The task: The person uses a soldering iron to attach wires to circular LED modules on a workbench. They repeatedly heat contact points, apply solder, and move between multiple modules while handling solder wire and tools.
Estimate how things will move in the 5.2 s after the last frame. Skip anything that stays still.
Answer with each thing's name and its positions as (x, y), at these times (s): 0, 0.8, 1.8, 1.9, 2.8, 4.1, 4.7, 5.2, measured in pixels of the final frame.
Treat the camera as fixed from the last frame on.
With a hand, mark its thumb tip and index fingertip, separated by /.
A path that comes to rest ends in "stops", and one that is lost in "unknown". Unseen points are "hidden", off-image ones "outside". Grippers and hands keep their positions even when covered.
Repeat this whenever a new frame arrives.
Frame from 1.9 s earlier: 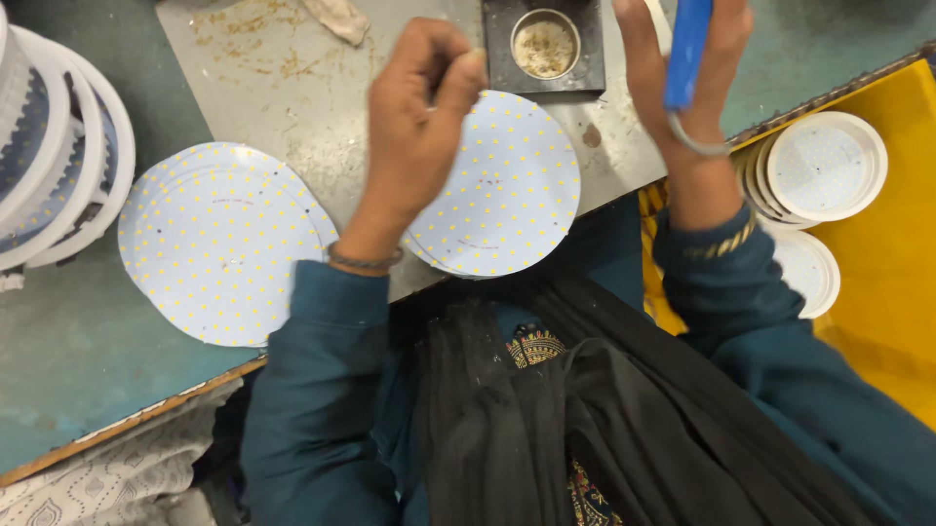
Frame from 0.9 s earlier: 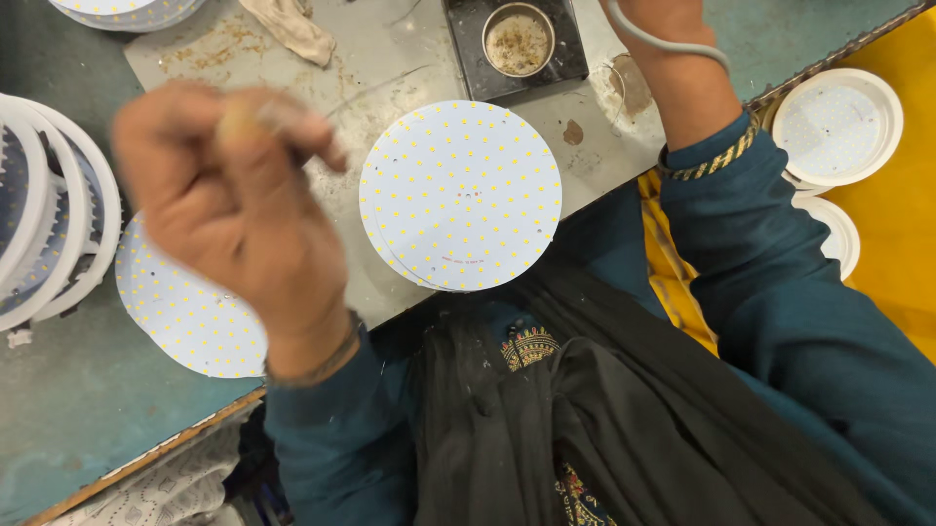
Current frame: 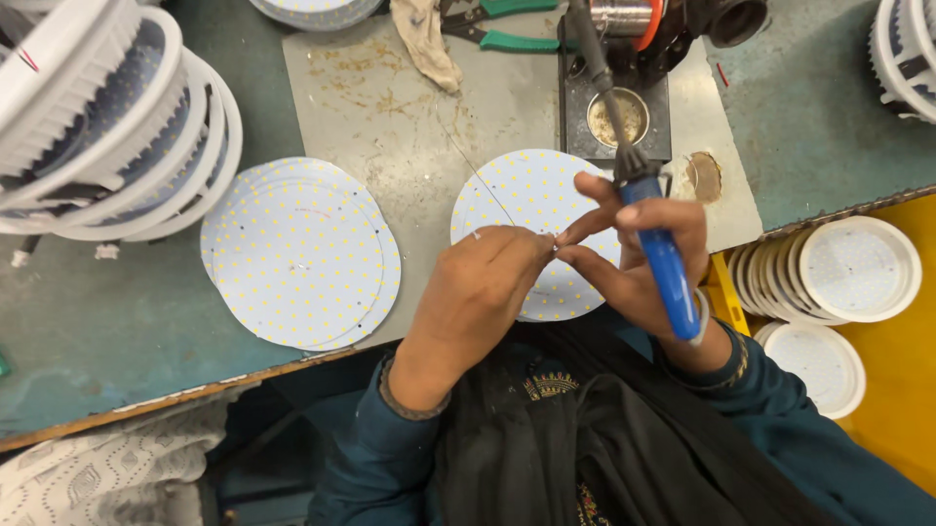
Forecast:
blue soldering iron: (641, 197) (791, 215) (692, 218) (695, 218) (706, 222) (785, 210) (745, 214) (738, 218)
thin solder wire: (494, 197) (506, 262) (514, 247) (515, 248) (525, 251) (449, 243) (429, 237) (421, 245)
left hand: (545, 257)/(548, 244) (500, 282)/(487, 279) (506, 263)/(492, 262) (509, 262)/(493, 262) (518, 271)/(501, 270) (439, 247)/(464, 230) (411, 252)/(458, 215) (439, 252)/(459, 219)
right hand: (563, 259)/(626, 213) (843, 219)/(820, 202) (700, 203)/(702, 207) (711, 202)/(710, 205) (731, 202)/(729, 205) (820, 211)/(804, 218) (786, 212)/(766, 219) (774, 217)/(755, 250)

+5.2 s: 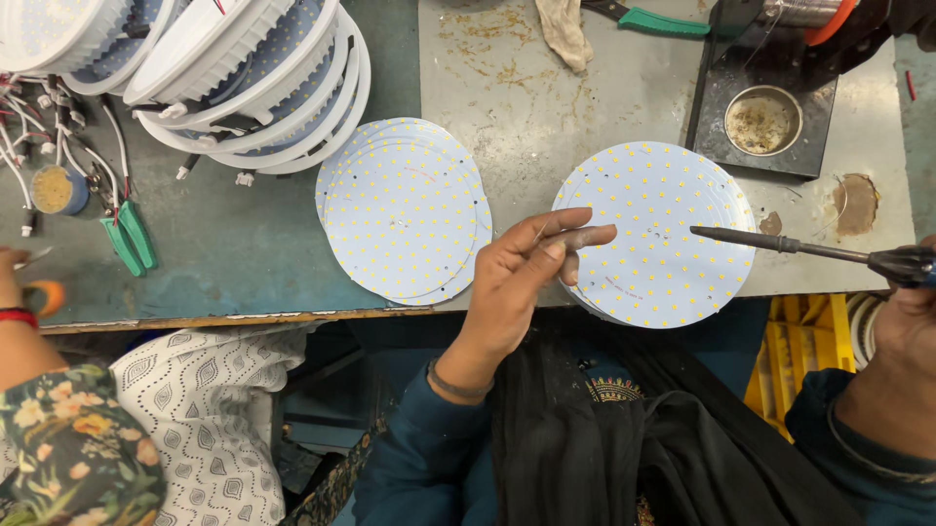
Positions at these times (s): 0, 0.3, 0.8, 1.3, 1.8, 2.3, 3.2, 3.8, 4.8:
blue soldering iron: (898, 264) (904, 272) (889, 254) (796, 216) (696, 176) (751, 198) (886, 252) (869, 250) (879, 269)
thin solder wire: (541, 234) (555, 275) (574, 247) hidden hidden hidden (631, 289) stops
round white LED board: (655, 232) (655, 232) (633, 220) (454, 220) stops
left hand: (560, 245)/(586, 214) (581, 266)/(579, 255) (574, 215)/(541, 187) (398, 206)/(343, 174) (638, 280)/(636, 273) (580, 295)/(573, 283) (610, 315)/(605, 308) (614, 303)/(611, 298) (615, 303)/(609, 297)
right hand: outside/(912, 305) outside/(924, 296) outside/(923, 247) (766, 213)/(787, 186) (659, 233)/(673, 212) unknown

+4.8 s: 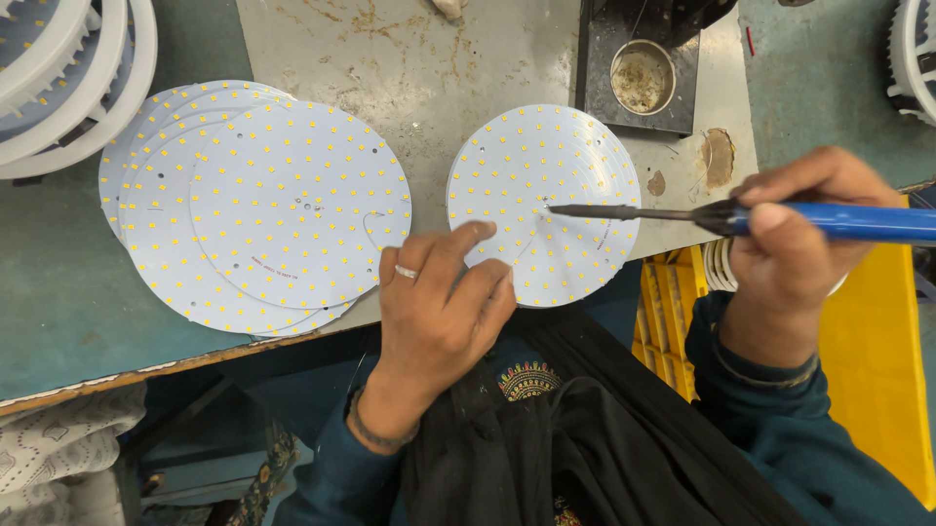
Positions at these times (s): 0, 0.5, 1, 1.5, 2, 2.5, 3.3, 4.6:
blue soldering iron: (739, 218) (791, 195) (758, 197) (738, 195) (733, 198) (731, 214) (762, 209) (602, 251)
thin solder wire: (519, 256) (523, 248) (528, 240) (532, 232) (536, 226) (531, 235) hidden (551, 289)
round white LED board: (543, 205) (513, 230) (329, 206) (329, 206) (329, 206) (329, 206) (329, 206) hidden
round white LED board: hidden (545, 202) (545, 202) (545, 202) (545, 202) (545, 202) (543, 209) (283, 213)
left hand: (502, 278)/(495, 274) (412, 326)/(412, 320) (389, 272)/(382, 272) (518, 255)/(508, 258) (522, 238)/(509, 250) (514, 252)/(503, 259) (499, 306)/(488, 303) (542, 303)/(538, 300)
right hand: (781, 205)/(769, 203) (854, 188)/(833, 200) (806, 189)/(791, 190) (769, 180)/(756, 186) (756, 183)/(745, 189) (767, 199)/(755, 198) (810, 202)/(797, 203) (571, 295)/(598, 274)

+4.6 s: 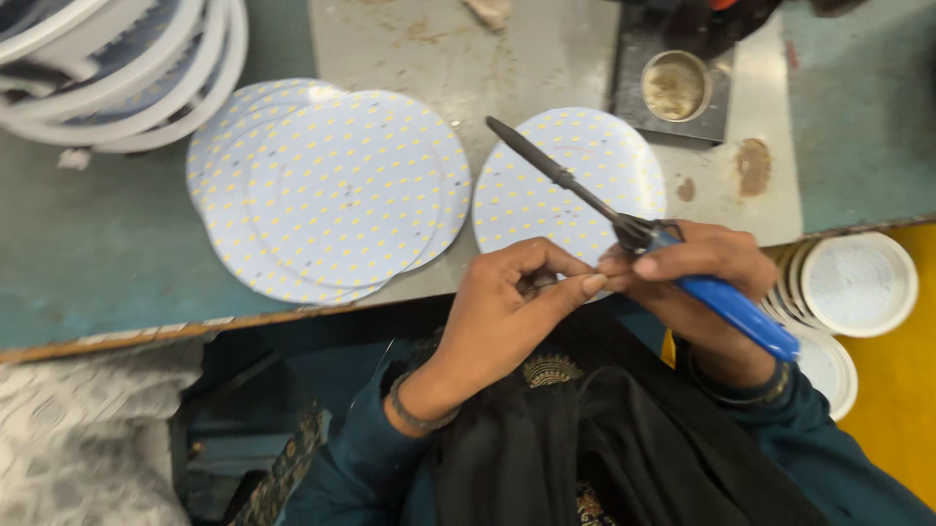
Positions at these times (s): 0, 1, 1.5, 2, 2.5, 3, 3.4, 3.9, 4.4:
blue soldering iron: (651, 241) (804, 241) (775, 233) (788, 239) (757, 237) (806, 224) (813, 220) (771, 215) (767, 215)
thin solder wire: (600, 273) (579, 253) (574, 254) (568, 245) (563, 251) (547, 305) (340, 255) (582, 214) (578, 217)
round white LED board: (567, 199) (567, 199) (567, 199) (567, 199) (567, 199) (581, 200) (385, 181) (379, 172) (379, 172)
left hand: (590, 283)/(586, 284) (549, 296)/(545, 286) (548, 290)/(543, 281) (544, 283)/(537, 276) (545, 271)/(541, 266) (526, 315)/(517, 312) (342, 274)/(333, 272) (565, 232)/(556, 232) (561, 236)/(550, 240)
right hand: (617, 283)/(646, 260) (858, 224)/(839, 237) (813, 215)/(805, 218) (835, 225)/(816, 231) (784, 222)/(781, 221) (865, 210)/(841, 222) (871, 206)/(852, 215) (811, 197)/(793, 208) (802, 195)/(788, 209)

